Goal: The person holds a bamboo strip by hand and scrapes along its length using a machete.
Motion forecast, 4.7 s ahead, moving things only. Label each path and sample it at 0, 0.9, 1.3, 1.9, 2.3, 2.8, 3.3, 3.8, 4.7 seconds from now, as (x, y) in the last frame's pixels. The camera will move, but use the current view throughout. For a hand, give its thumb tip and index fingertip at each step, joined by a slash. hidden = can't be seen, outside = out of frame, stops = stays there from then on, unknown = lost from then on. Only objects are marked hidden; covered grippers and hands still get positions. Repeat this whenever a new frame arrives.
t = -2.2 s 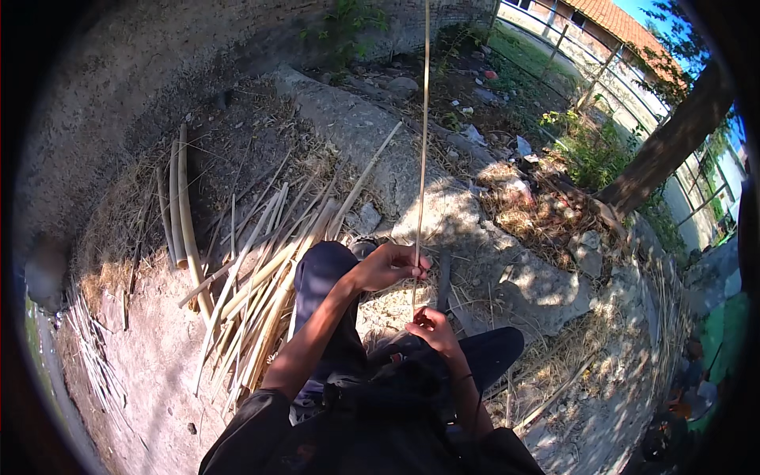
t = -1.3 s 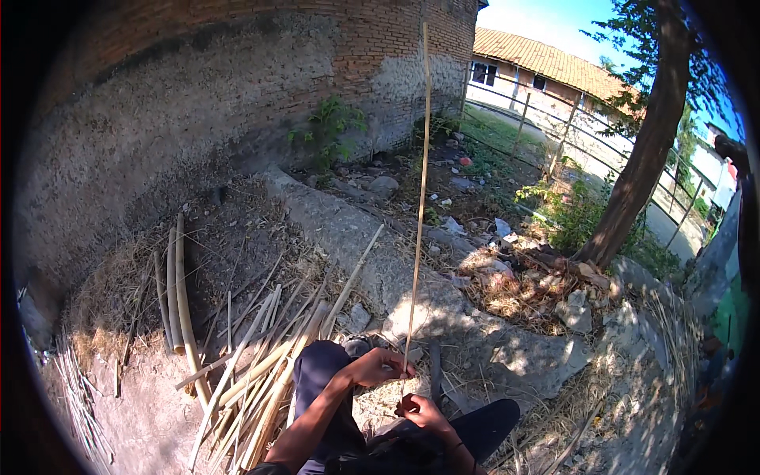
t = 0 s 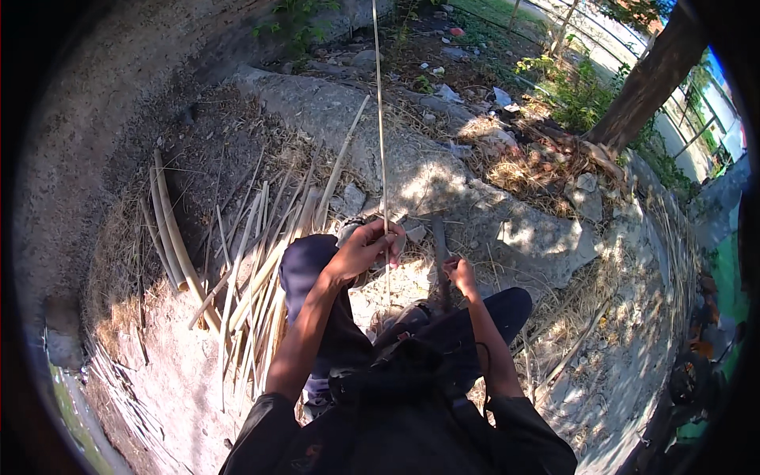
thin bamboo strip: (381, 131) (370, 163) (351, 161) (320, 90) (322, 33) (292, 54) (303, 58) (337, 54) (313, 85)
machete with wooden handle: (441, 259) (427, 255) (423, 253) (417, 252) (413, 224) (291, 92) (244, 69) (304, 28) (360, 15)
left hand: (393, 235)/(402, 235) (377, 222)/(384, 222) (367, 220)/(372, 221) (358, 137)/(361, 141) (366, 111)/(373, 108) (337, 118)/(349, 103) (347, 114)/(360, 98) (395, 132)/(395, 110) (386, 146)/(390, 127)
right hand: (438, 265)/(442, 262) (431, 305)/(445, 297) (430, 303)/(444, 296) (429, 291)/(437, 298) (455, 252)/(462, 258) (405, 151)/(414, 156) (379, 155)/(394, 148) (403, 172)/(423, 164) (433, 179)/(449, 181)

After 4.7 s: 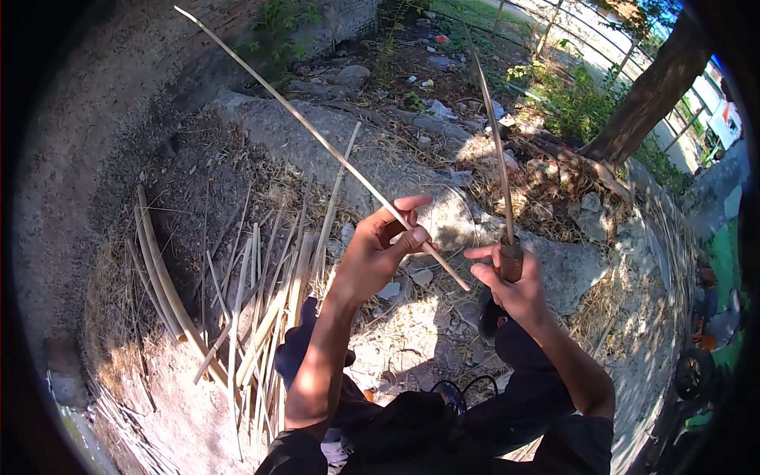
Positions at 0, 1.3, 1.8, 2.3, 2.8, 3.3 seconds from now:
thin bamboo strip: (327, 145) (343, 225) (365, 285) (409, 281) (417, 288) (415, 290)
machete with wooden handle: (500, 160) (543, 153) (444, 158) (397, 209) (408, 199) (398, 206)
left hand: (426, 233)/(428, 202) (408, 240)/(405, 232) (411, 240)/(414, 246) (435, 262)/(437, 266) (439, 267)/(436, 274) (436, 263)/(435, 275)
right hand: (477, 269)/(494, 269) (519, 244)/(535, 244) (486, 246)/(502, 244) (452, 269)/(467, 254) (465, 263)/(472, 252) (463, 265)/(464, 253)

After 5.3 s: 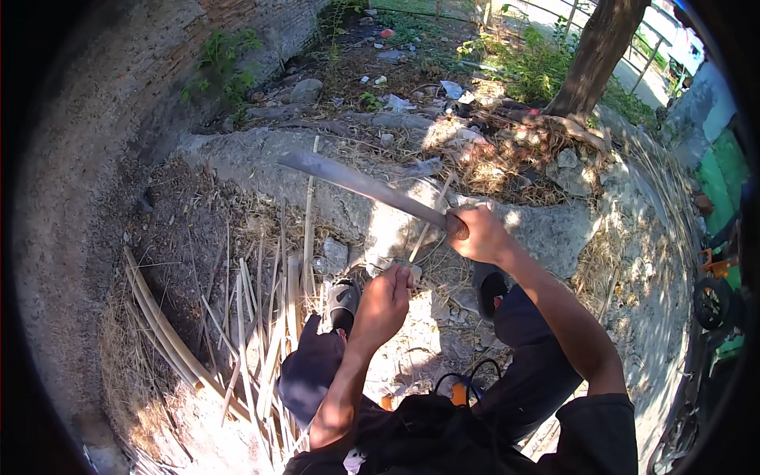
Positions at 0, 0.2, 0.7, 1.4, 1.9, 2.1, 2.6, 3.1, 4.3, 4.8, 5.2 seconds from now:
thin bamboo strip: (382, 303) (384, 310) (359, 281) (364, 289) (374, 274) (374, 275) (377, 276) (381, 286) (387, 290) (377, 297) (268, 306)
machete with wooden handle: (376, 190) (465, 155) (393, 144) (394, 114) (318, 226) (320, 230) (330, 213) (356, 175) (377, 169) (446, 129) (483, 110)
left hand: (405, 268)/(406, 282) (409, 274)/(405, 288) (370, 248)/(369, 253) (378, 253)/(380, 259) (379, 256)/(390, 260) (380, 259)/(387, 258) (382, 256)/(387, 258) (388, 260)/(393, 265) (399, 265)/(403, 279) (394, 264)/(396, 275) (350, 252)/(350, 252)
right hand: (456, 229)/(455, 219) (491, 209)/(493, 202) (443, 200)/(459, 215) (439, 191)/(452, 201) (399, 266)/(414, 243) (399, 269)/(414, 244) (407, 253)/(420, 234) (419, 228)/(436, 224) (447, 218)/(460, 201) (475, 180)/(492, 199) (479, 181)/(490, 189)

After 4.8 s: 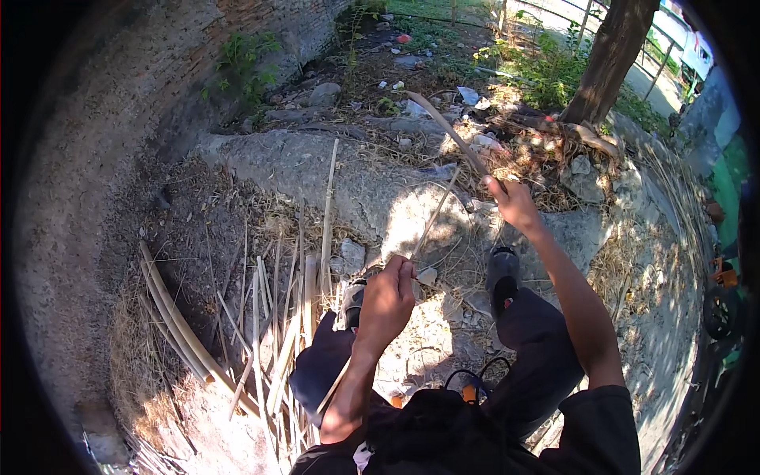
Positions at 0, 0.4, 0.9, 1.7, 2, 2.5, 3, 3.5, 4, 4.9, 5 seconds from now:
thin bamboo strip: (389, 294) (284, 302) (296, 240) (430, 105) (420, 109) (433, 110) (427, 112) (432, 118) (434, 125) (456, 165) (451, 165)
machete with wooden handle: (456, 138) (490, 119) (405, 157) (473, 143) (472, 144) (458, 115) (351, 177) (344, 203) (363, 169) (436, 113) (431, 110)
left hand: (406, 263)/(407, 274) (365, 252)/(364, 252) (391, 237)/(390, 233) (453, 255)/(450, 247) (446, 248)/(445, 244) (432, 242)/(447, 246) (411, 243)/(412, 242) (412, 243)/(408, 238) (415, 245)/(414, 252) (426, 263)/(422, 266) (427, 261)/(423, 265)
right hand: (483, 186)/(499, 204) (487, 187)/(497, 195) (449, 233)/(456, 226) (447, 196)/(461, 200) (442, 202)/(457, 203) (432, 212)/(458, 214) (438, 227)/(443, 215) (435, 234)/(431, 226) (447, 222)/(441, 205) (464, 199)/(475, 200) (456, 196)/(468, 202)

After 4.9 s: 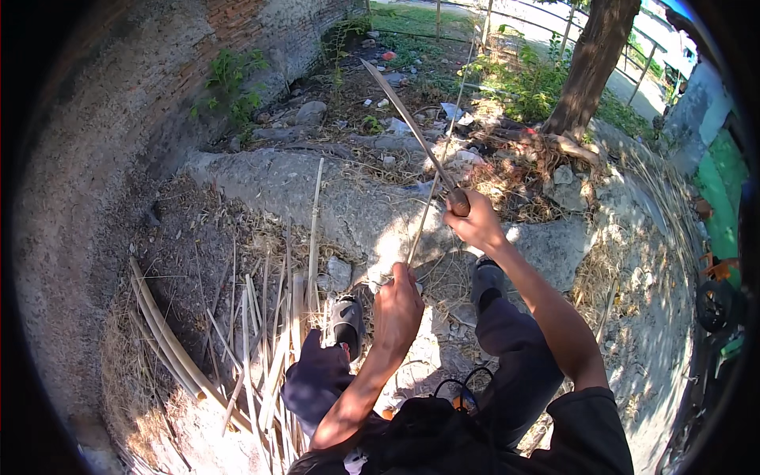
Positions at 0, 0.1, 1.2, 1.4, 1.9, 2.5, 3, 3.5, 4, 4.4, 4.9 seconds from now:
thin bamboo strip: (436, 180) (431, 181) (371, 144) (389, 144) (396, 152) (407, 155) (412, 165) (420, 173) (417, 172) (414, 173) (427, 179)
machete with wooden handle: (416, 131) (411, 128) (342, 143) (330, 167) (324, 212) (326, 238) (344, 194) (356, 172) (344, 207) (353, 181) (385, 144)
left hand: (408, 276)/(405, 280) (409, 275)/(406, 279) (393, 250)/(410, 265) (386, 249)/(409, 273) (396, 254)/(411, 279) (399, 259)/(404, 288) (404, 265)/(406, 296) (409, 268)/(412, 299) (411, 267)/(411, 295) (411, 266)/(411, 296) (412, 272)/(408, 298)
right hand: (444, 214)/(455, 214) (436, 210)/(448, 216) (401, 234)/(409, 230) (401, 239)/(417, 232) (419, 243)/(418, 228) (420, 246)/(417, 235) (425, 235)/(427, 224) (433, 229)/(439, 223) (429, 231)/(432, 222) (432, 227)/(436, 219) (442, 210)/(453, 213)

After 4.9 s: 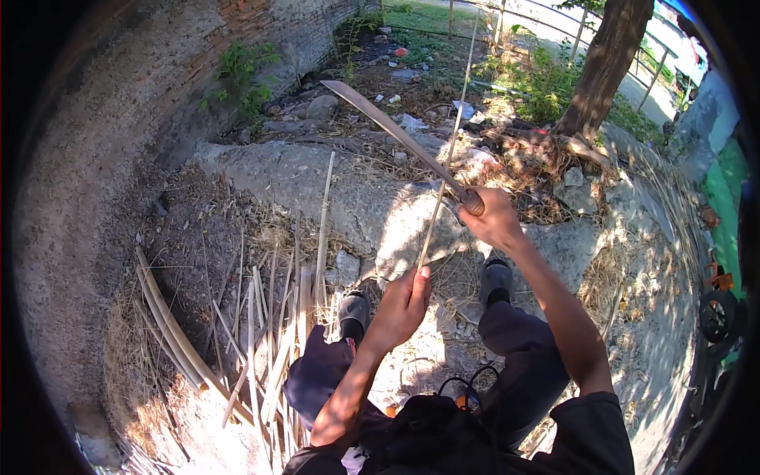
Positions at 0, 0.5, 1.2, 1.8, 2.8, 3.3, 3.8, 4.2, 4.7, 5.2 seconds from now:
thin bamboo strip: (445, 176) (439, 163) (416, 159) (418, 165) (432, 173) (427, 189) (435, 217) (416, 179) (439, 170) (426, 170)
machete with wooden handle: (404, 139) (424, 104) (394, 115) (345, 233) (362, 207) (366, 214) (398, 176) (362, 190) (377, 151) (382, 129)
left hand: (427, 269)/(422, 294) (430, 262)/(423, 267) (417, 256)/(436, 273) (413, 256)/(418, 268) (421, 272)/(420, 278) (416, 270)/(418, 281) (423, 276)/(423, 291) (412, 261)/(427, 277) (416, 259)/(422, 269) (421, 256)/(433, 265)
right hand: (459, 207)/(469, 210) (438, 202)/(440, 200) (426, 216)/(435, 215) (435, 241)/(435, 233) (442, 231)/(444, 223) (442, 236)/(444, 228) (458, 225)/(463, 221) (436, 236)/(433, 216) (426, 223)/(444, 224) (420, 230)/(428, 228)

